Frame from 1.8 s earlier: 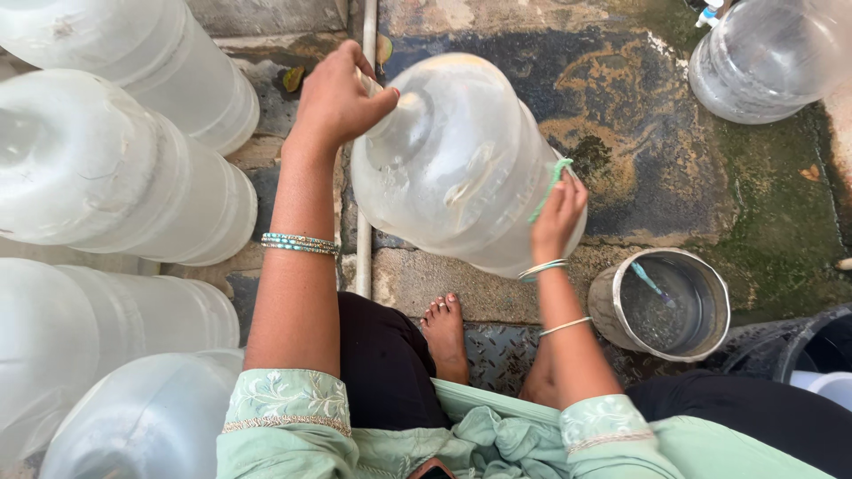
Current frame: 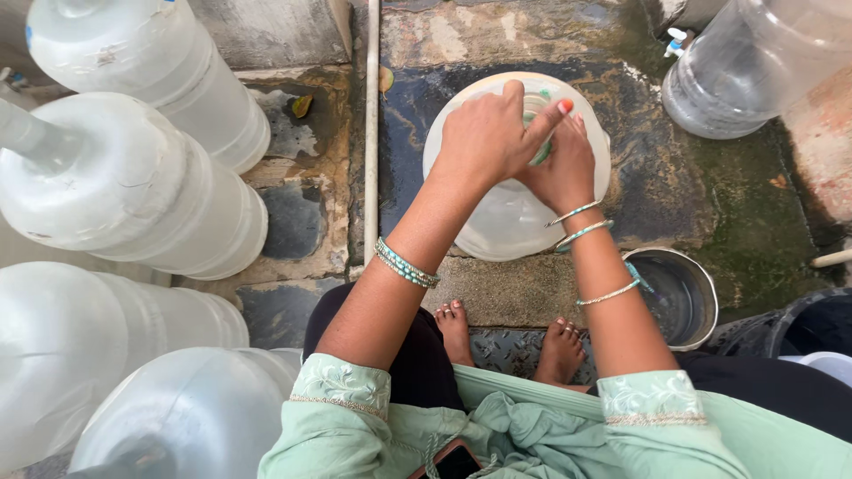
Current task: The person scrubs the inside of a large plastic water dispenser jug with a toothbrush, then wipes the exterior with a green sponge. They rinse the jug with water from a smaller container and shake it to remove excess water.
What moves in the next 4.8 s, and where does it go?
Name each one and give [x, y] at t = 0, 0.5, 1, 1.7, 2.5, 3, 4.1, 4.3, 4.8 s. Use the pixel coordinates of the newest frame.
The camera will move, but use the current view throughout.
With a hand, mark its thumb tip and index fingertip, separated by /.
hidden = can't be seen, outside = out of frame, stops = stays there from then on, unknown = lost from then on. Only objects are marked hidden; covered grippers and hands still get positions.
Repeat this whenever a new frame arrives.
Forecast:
large translucent water jug: [516, 170] [493, 168] [494, 182] [493, 165] [489, 155] [485, 159] [453, 148] [451, 144] [467, 174]
green sponge: [541, 138] [525, 148] [521, 152] [493, 182] [545, 202] [561, 165] [555, 198] [535, 252] [570, 190]
right hand: [499, 156]/[530, 111] [480, 166]/[504, 122] [482, 192]/[515, 142] [436, 242]/[465, 186] [518, 234]/[550, 194] [607, 154]/[554, 128] [573, 184]/[542, 180] [555, 223]/[526, 217] [575, 185]/[555, 182]

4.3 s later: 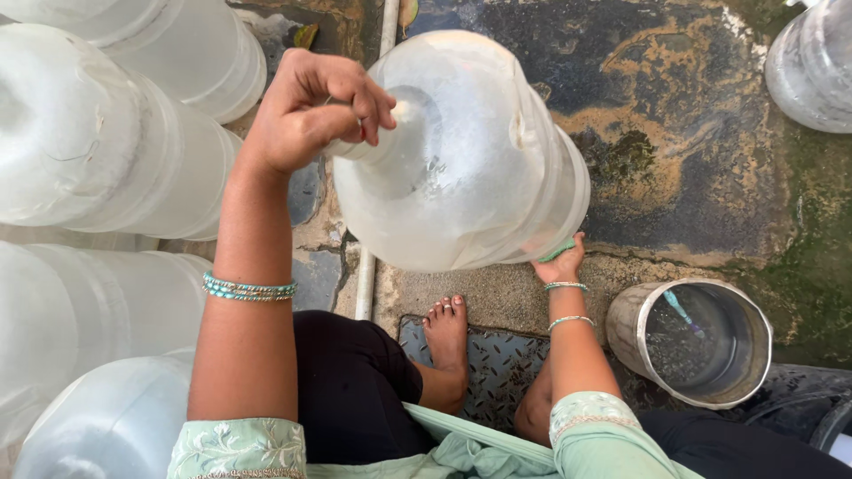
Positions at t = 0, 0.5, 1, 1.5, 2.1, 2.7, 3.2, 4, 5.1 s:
large translucent water jug: [457, 153] [478, 184] [482, 180] [496, 192] [533, 180] [512, 177] [511, 155] [536, 162] [567, 175]
green sponge: [558, 249] [614, 188] [568, 207] [566, 68] [573, 90] [580, 114] [603, 170] [626, 169] [570, 205]
left hand: [345, 122]/[362, 126] [392, 79]/[390, 77] [400, 59]/[395, 57] [464, 68]/[447, 64] [535, 89]/[486, 67] [490, 71]/[468, 55] [459, 33]/[435, 29] [523, 52]/[493, 36] [615, 139]/[598, 88]
right hand: [588, 220]/[555, 205] [623, 185]/[598, 174] [545, 249]/[574, 199] outside/[532, 40] [369, 185]/[395, 123] [563, 161]/[565, 125] [611, 191]/[622, 139] [569, 254]/[623, 171] [485, 241]/[562, 190]

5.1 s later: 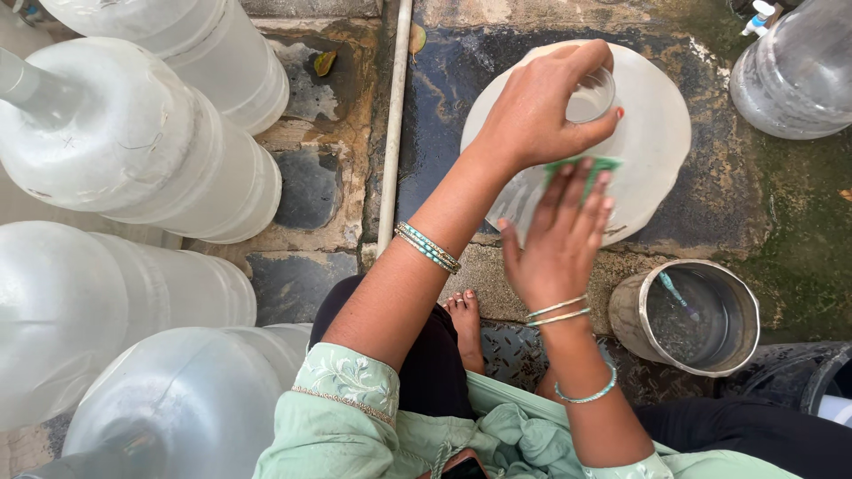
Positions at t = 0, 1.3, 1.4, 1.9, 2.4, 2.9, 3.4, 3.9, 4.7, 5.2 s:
large translucent water jug: [579, 144] [523, 142] [521, 142] [509, 155] [521, 163] [539, 162] [553, 178] [557, 183] [566, 176] [563, 175]
green sponge: [580, 174] [598, 251] [601, 246] [603, 159] [602, 139] [621, 154] [619, 127] [613, 131] [603, 143] [615, 130]
left hand: [617, 111]/[601, 72] [471, 94]/[482, 72] [471, 77]/[478, 61] [435, 43]/[432, 53] [441, 50]/[446, 42] [499, 51]/[523, 7] [556, 110]/[543, 86] [592, 122]/[620, 72] [598, 118]/[582, 118] [596, 117]/[576, 119]
right hand: [507, 212]/[573, 162] [628, 226]/[591, 214] [627, 219]/[593, 207] [619, 169]/[605, 149] [611, 155]/[609, 131] [642, 170]/[637, 122] [514, 175]/[584, 101] [553, 182]/[610, 108] [543, 190]/[600, 115] [540, 189]/[593, 124]

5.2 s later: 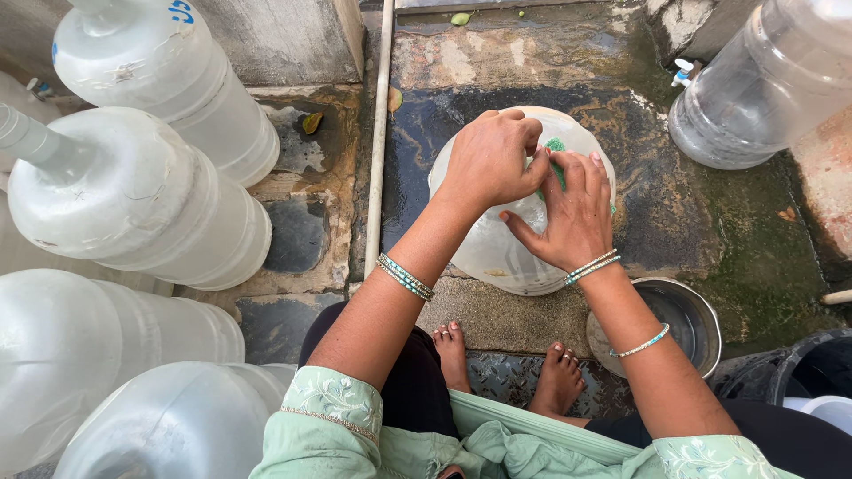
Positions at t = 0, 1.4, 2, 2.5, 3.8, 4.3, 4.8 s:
large translucent water jug: [519, 202] [510, 203] [508, 202] [512, 204] [481, 184] [476, 182] [473, 172]
green sponge: [558, 162] [531, 172] [526, 172] [551, 183] [516, 166] [577, 224] [521, 191]
left hand: [540, 153]/[525, 155] outside/[457, 469] outside [535, 179]/[534, 133] [467, 152]/[440, 158] [435, 135]/[417, 155] [412, 123]/[400, 135]
right hand: [501, 216]/[540, 159] [485, 235]/[515, 157] [479, 236]/[510, 158] [492, 218]/[524, 146] [530, 178]/[518, 158] [580, 219]/[576, 215] [516, 223]/[530, 176]

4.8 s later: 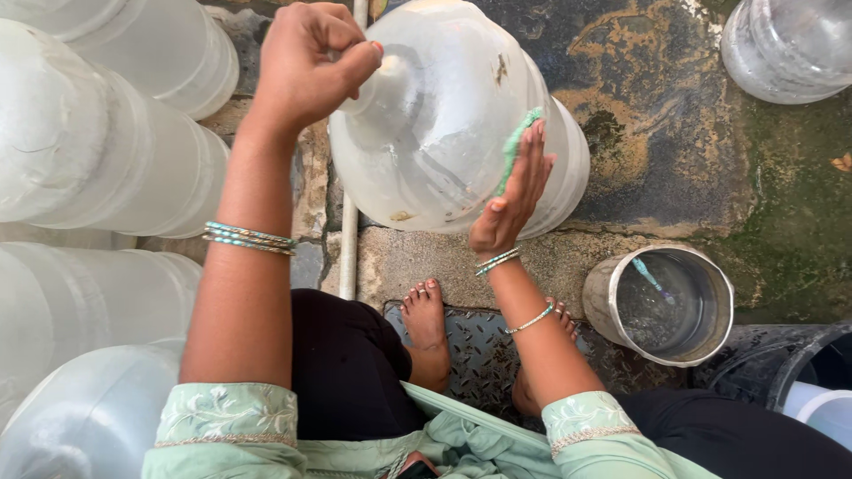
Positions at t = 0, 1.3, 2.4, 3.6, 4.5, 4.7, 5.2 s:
large translucent water jug: [455, 122] [455, 143] [454, 119] [476, 168] [502, 150] [525, 151] [561, 144]
green sponge: [516, 149] [581, 145] [592, 200] [476, 13] [621, 191] [544, 264] [539, 286]
left hand: [371, 51]/[356, 69] [371, 68]/[364, 28] [341, 51]/[328, 39] [436, 29]/[402, 27] [536, 73]/[497, 30] [551, 62]/[515, 20] [602, 52]/[585, 20]
right hand: [506, 194]/[530, 127] [588, 159]/[585, 129] [616, 183]/[593, 185] [471, 43]/[469, 34] [595, 215]/[620, 182] [559, 232]/[573, 227] [766, 366]/[820, 376]

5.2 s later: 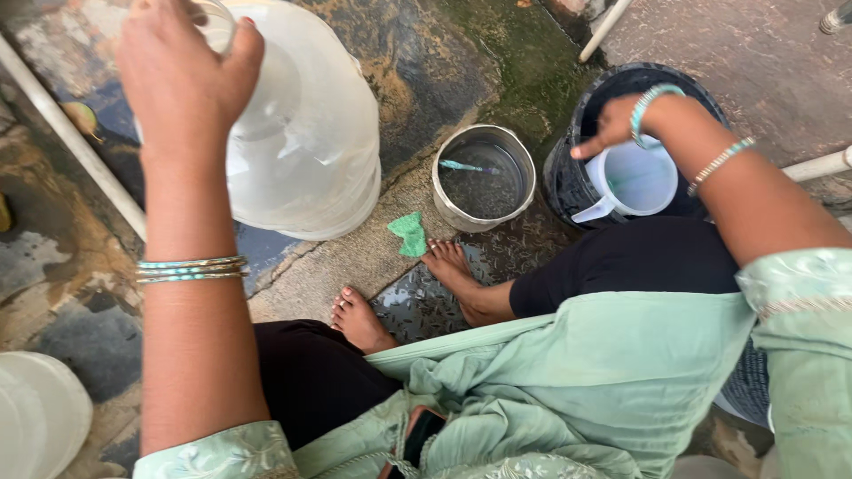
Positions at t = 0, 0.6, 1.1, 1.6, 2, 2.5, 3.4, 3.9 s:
large translucent water jug: [282, 122] [265, 134] [311, 108] [306, 128] [305, 129] [304, 132] [318, 123] [316, 136]
white plastic pouring mug: [634, 178] [656, 131] [617, 159] [674, 97] outside [485, 14] [542, 43] [653, 159]
left hand: [239, 34]/[200, 19] [177, 88]/[137, 57] [302, 102]/[245, 35] [375, 99]/[314, 23] [369, 78]/[321, 5] [391, 77]/[345, 3] [396, 77]/[333, 3] [394, 89]/[318, 12]
right hand: [569, 165]/[604, 145] [645, 166]/[642, 155] [582, 172]/[583, 170] [674, 135]/[694, 123] [629, 8]/outside outside [487, 40]/[511, 5] [622, 193]/[639, 184]

